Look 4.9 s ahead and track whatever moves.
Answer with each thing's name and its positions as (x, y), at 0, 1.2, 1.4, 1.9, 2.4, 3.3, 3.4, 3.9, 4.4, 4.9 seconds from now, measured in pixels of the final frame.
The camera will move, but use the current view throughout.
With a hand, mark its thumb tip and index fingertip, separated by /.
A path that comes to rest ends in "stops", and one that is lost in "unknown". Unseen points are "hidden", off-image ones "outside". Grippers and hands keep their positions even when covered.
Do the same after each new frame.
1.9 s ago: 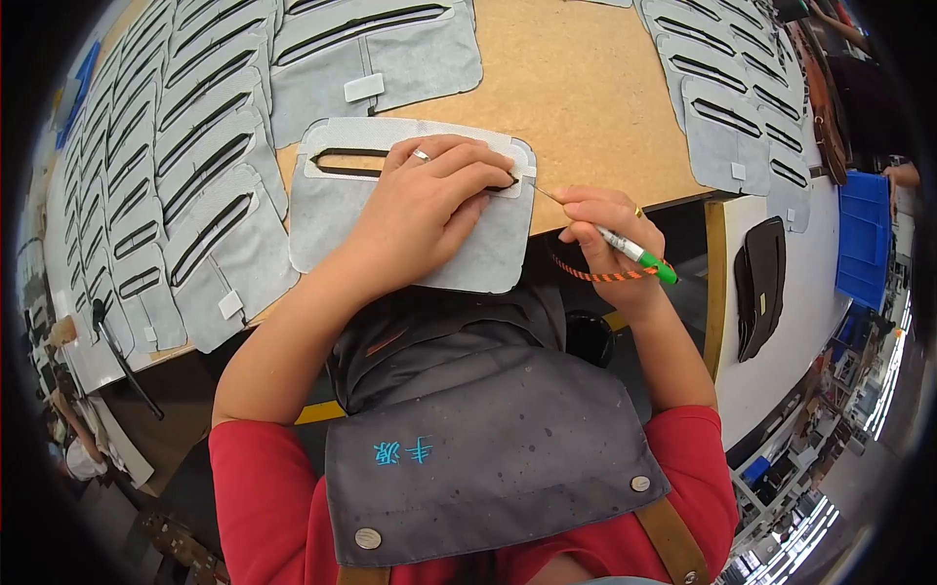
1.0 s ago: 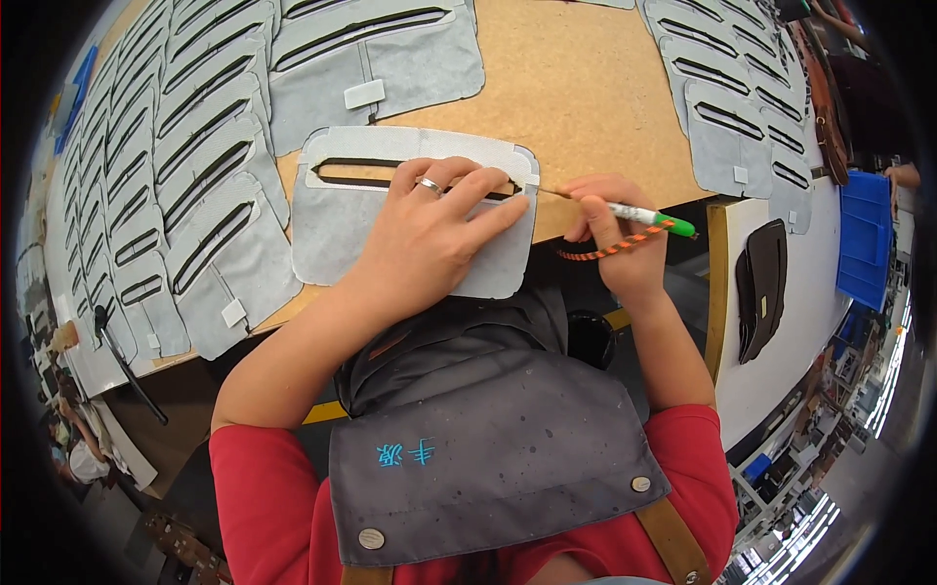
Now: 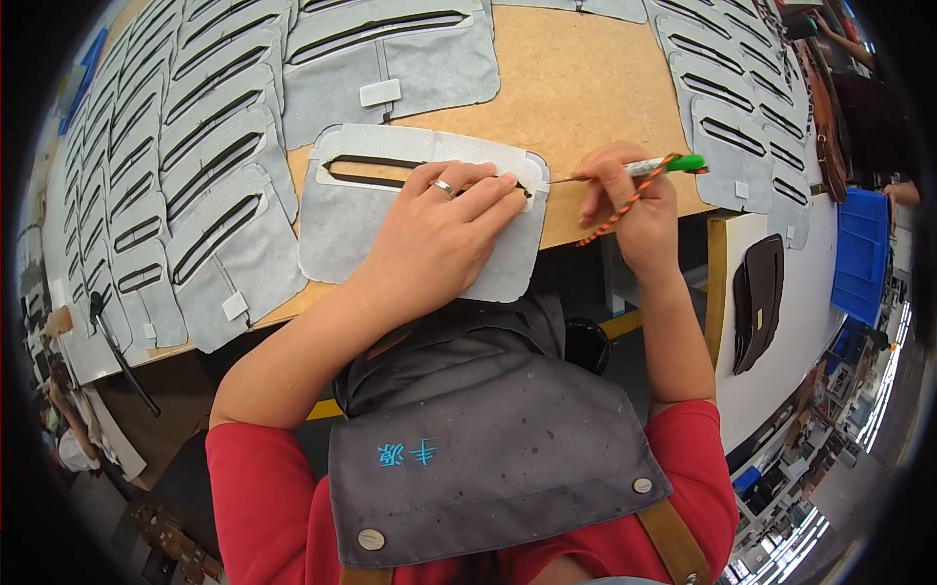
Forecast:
green and white awl with orange cord: (641, 168) (646, 233) (651, 233) (608, 243) (625, 223) (679, 244) (695, 247) (701, 247) (727, 241) (641, 135)
grey and black slotted bag panel: (423, 211) (423, 210) (423, 211) (424, 211) (424, 210) (432, 237) (424, 256) (428, 257) (456, 112) (424, 143)
left hand: (484, 228)/(520, 197) (478, 222)/(531, 189) (479, 210)/(506, 171) (474, 213)/(496, 201) (482, 223)/(512, 201) (447, 154)/(449, 133) (446, 151)/(440, 133) (452, 196)/(448, 157) (381, 115)/(395, 104) (340, 165)/(359, 171)
right hand: (587, 172)/(577, 184) (608, 211)/(592, 210) (619, 211)/(602, 202) (571, 214)/(566, 196) (576, 205)/(574, 170) (656, 220)/(636, 191) (674, 222)/(654, 190) (686, 224)/(662, 190) (716, 213)/(697, 177) (638, 120)/(637, 99)

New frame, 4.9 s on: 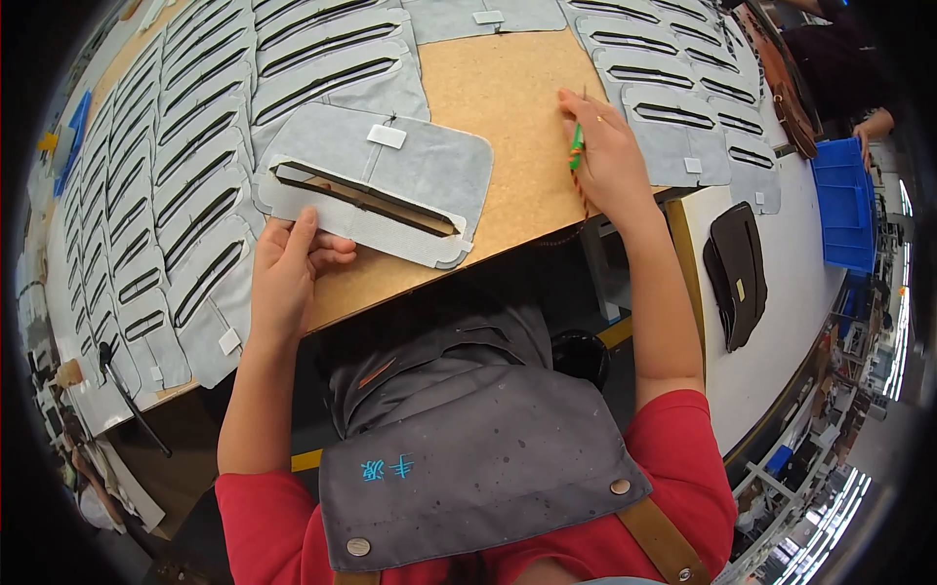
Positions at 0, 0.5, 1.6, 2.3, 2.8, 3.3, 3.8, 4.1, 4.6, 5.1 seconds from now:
green and white awl with orange cord: (578, 136) (581, 148) (602, 131) (593, 141) (587, 302) (692, 324) (614, 269) (533, 193) (507, 160) (526, 262)
left hand: (307, 208)/(325, 213) (301, 230)/(325, 249) (387, 289)/(391, 311) (421, 289)/(425, 302) (546, 278)/(560, 277) (555, 297)/(563, 291) (541, 334)/(558, 306) (404, 257)/(414, 232) (413, 252)/(425, 240) (422, 256)/(431, 244)
right hand: (573, 123)/(568, 103) (580, 148)/(567, 106) (594, 126)/(581, 104) (592, 139)/(589, 129) (548, 288)/(564, 283) (678, 323)/(649, 288) (574, 262)/(572, 235) (493, 202)/(480, 205) (475, 176)/(469, 185) (476, 254)/(480, 241)

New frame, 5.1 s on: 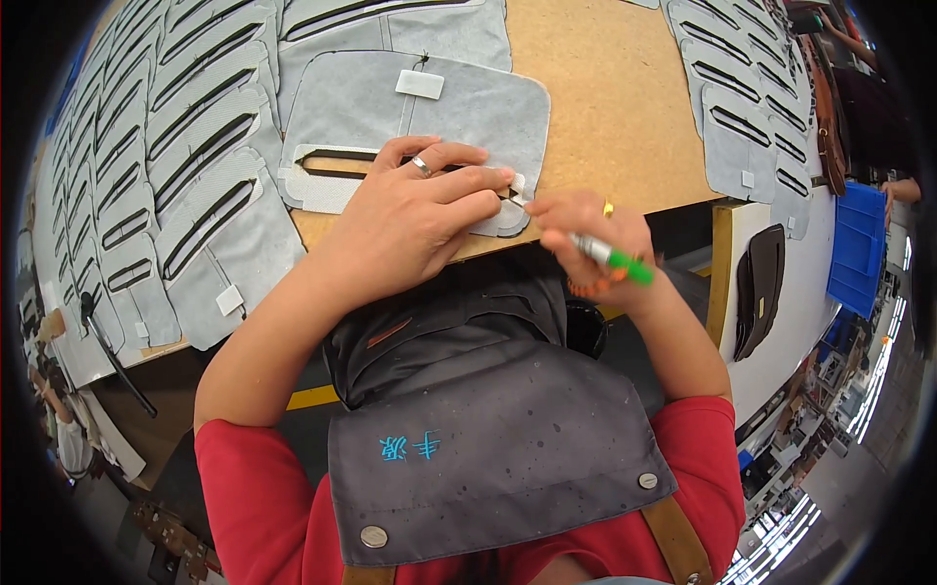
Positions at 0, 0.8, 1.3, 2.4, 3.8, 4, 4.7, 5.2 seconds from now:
green and white awl with orange cord: (591, 247) (619, 272) (601, 259) (611, 211) (633, 200) (616, 192) (593, 163) (615, 268)
left hand: (472, 219)/(485, 208) (466, 214)/(494, 192) (469, 236)/(496, 216) (471, 235)/(507, 200) (470, 209)/(494, 176) (465, 215)/(491, 190) (461, 224)/(493, 207) (455, 216)/(493, 200)
right hand: (538, 228)/(544, 214) (567, 256)/(570, 242) (558, 241)/(559, 230) (561, 202)/(557, 194) (589, 191)/(579, 178) (569, 188)/(556, 184) (548, 180)/(539, 195) (554, 258)/(562, 238)

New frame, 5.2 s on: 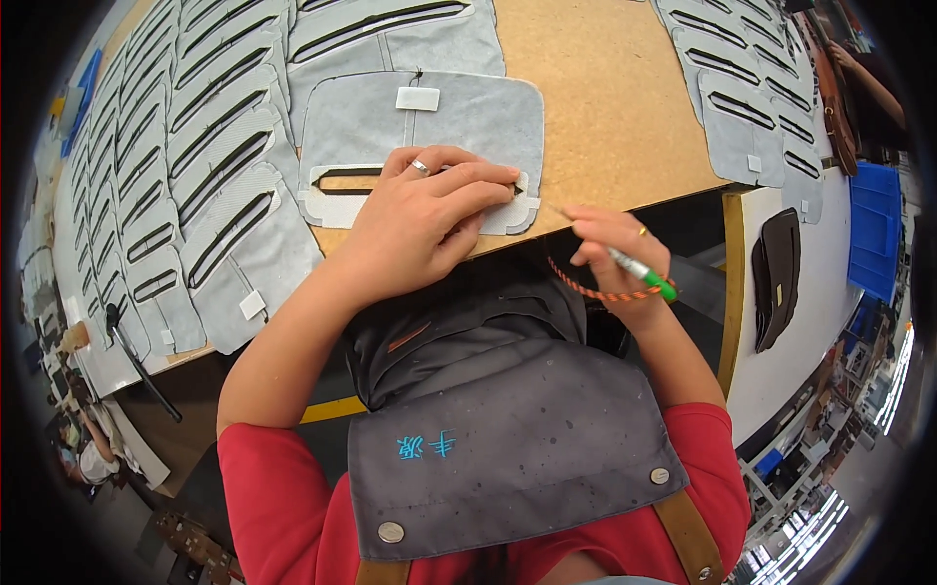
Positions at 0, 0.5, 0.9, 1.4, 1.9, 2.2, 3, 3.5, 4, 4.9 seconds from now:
green and white awl with orange cord: (624, 260) (604, 255) (611, 247) (588, 242) (599, 216) (559, 257) (644, 142) (648, 181) (809, 366) (753, 238)
grey and black slotted bag panel: (420, 151) (417, 150) (417, 151) (423, 149) (422, 147) (444, 162) (476, 150) (490, 150) (778, 278) (779, 279)
left hand: (465, 217)/(500, 200) (469, 228)/(500, 207) (476, 226)/(511, 199) (478, 219)/(503, 192) (481, 221)/(507, 192) (447, 235)/(462, 177) (359, 108)/(365, 81) (356, 104)/(361, 70) (328, 103)/(337, 73) (596, 62)/(575, 62)
right hand: (563, 254)/(569, 234) (560, 235)/(564, 226) (563, 230)/(566, 223) (552, 216)/(546, 199) (558, 205)/(565, 180) (547, 247)/(547, 231) (610, 109)/(608, 119) (636, 155)/(649, 137) (819, 351)/(826, 346) (765, 216)/(737, 227)

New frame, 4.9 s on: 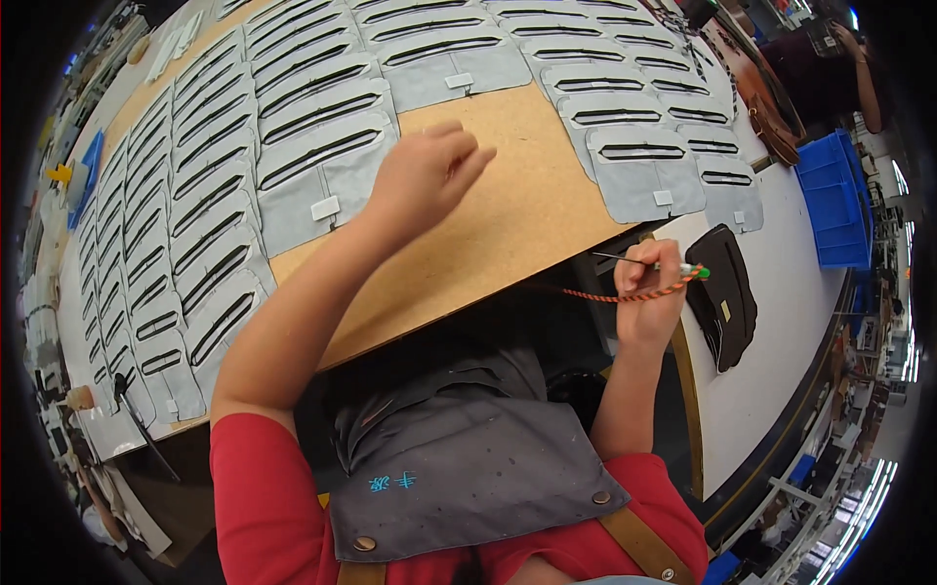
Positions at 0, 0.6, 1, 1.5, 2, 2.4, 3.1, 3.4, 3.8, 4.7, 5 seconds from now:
green and white awl with orange cord: (662, 266) (670, 289) (639, 265) (512, 211) (481, 203) (503, 242) (521, 299) (520, 299) (506, 290) (563, 238) (590, 243)
grey and black slotted bag panel: (451, 67) (441, 55) (377, 153) (359, 289) (361, 298) (360, 298) (362, 299) (363, 300) (362, 299) (361, 301) (373, 308)
left hand: (478, 158)/(463, 163) (457, 68)/(465, 55) (329, 234)/(362, 207) (404, 291)/(419, 262) (412, 301)/(428, 285) (410, 300)/(428, 287) (413, 287)/(425, 275) (415, 310)/(429, 290) (418, 301)/(433, 275) (409, 284)/(420, 242) (361, 254)/(363, 226)
right hand: (669, 241)/(643, 261) (661, 268)/(644, 267) (614, 250)/(610, 221) (482, 216)/(471, 225) (456, 213)/(458, 227) (461, 256)/(468, 260) (484, 295)/(485, 285) (483, 291)/(484, 284) (466, 282)/(467, 276) (534, 229)/(522, 236) (563, 234)/(548, 234)

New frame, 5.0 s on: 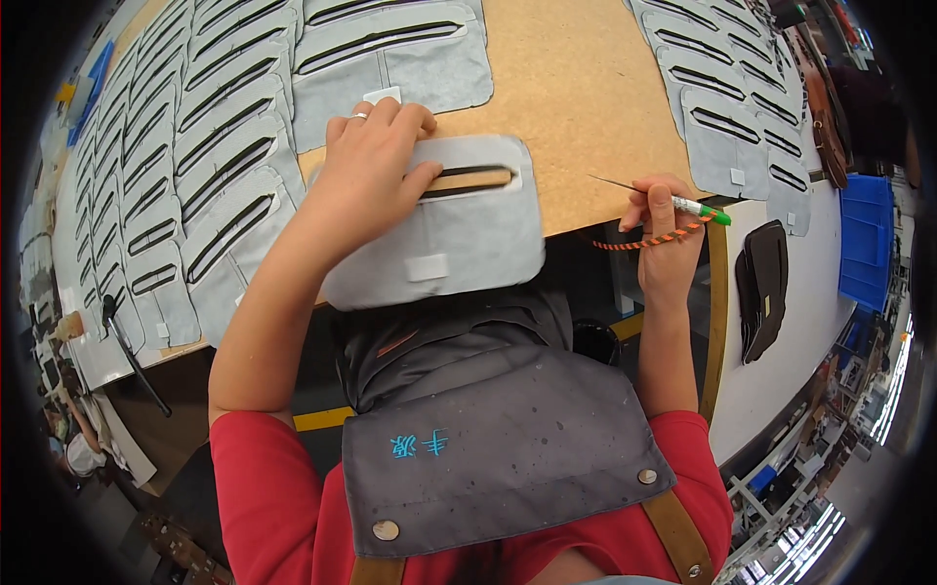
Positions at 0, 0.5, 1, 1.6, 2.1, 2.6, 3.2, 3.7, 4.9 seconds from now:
green and white awl with orange cord: (679, 203) (651, 214) (600, 140) (594, 252) (618, 250) (606, 242) (592, 216) (630, 150) (623, 162)
grey and black slotted bag panel: (429, 222) (424, 133) (431, 139) stops
left hand: (419, 156)/(427, 125) (395, 179)/(403, 190) (486, 203)/(497, 189) (484, 201)/(496, 193) (480, 189)/(494, 180) (485, 217)/(503, 205) (487, 213)/(514, 184) (484, 216)/(515, 183) (476, 197)/(503, 172)
right hand: (656, 186)/(636, 181) (625, 195)/(619, 171) (565, 139)/(551, 154) (550, 236)/(556, 224) (569, 235)/(577, 219) (566, 222)/(569, 217) (548, 205)/(553, 196) (594, 152)/(586, 158) (587, 157)/(569, 167)

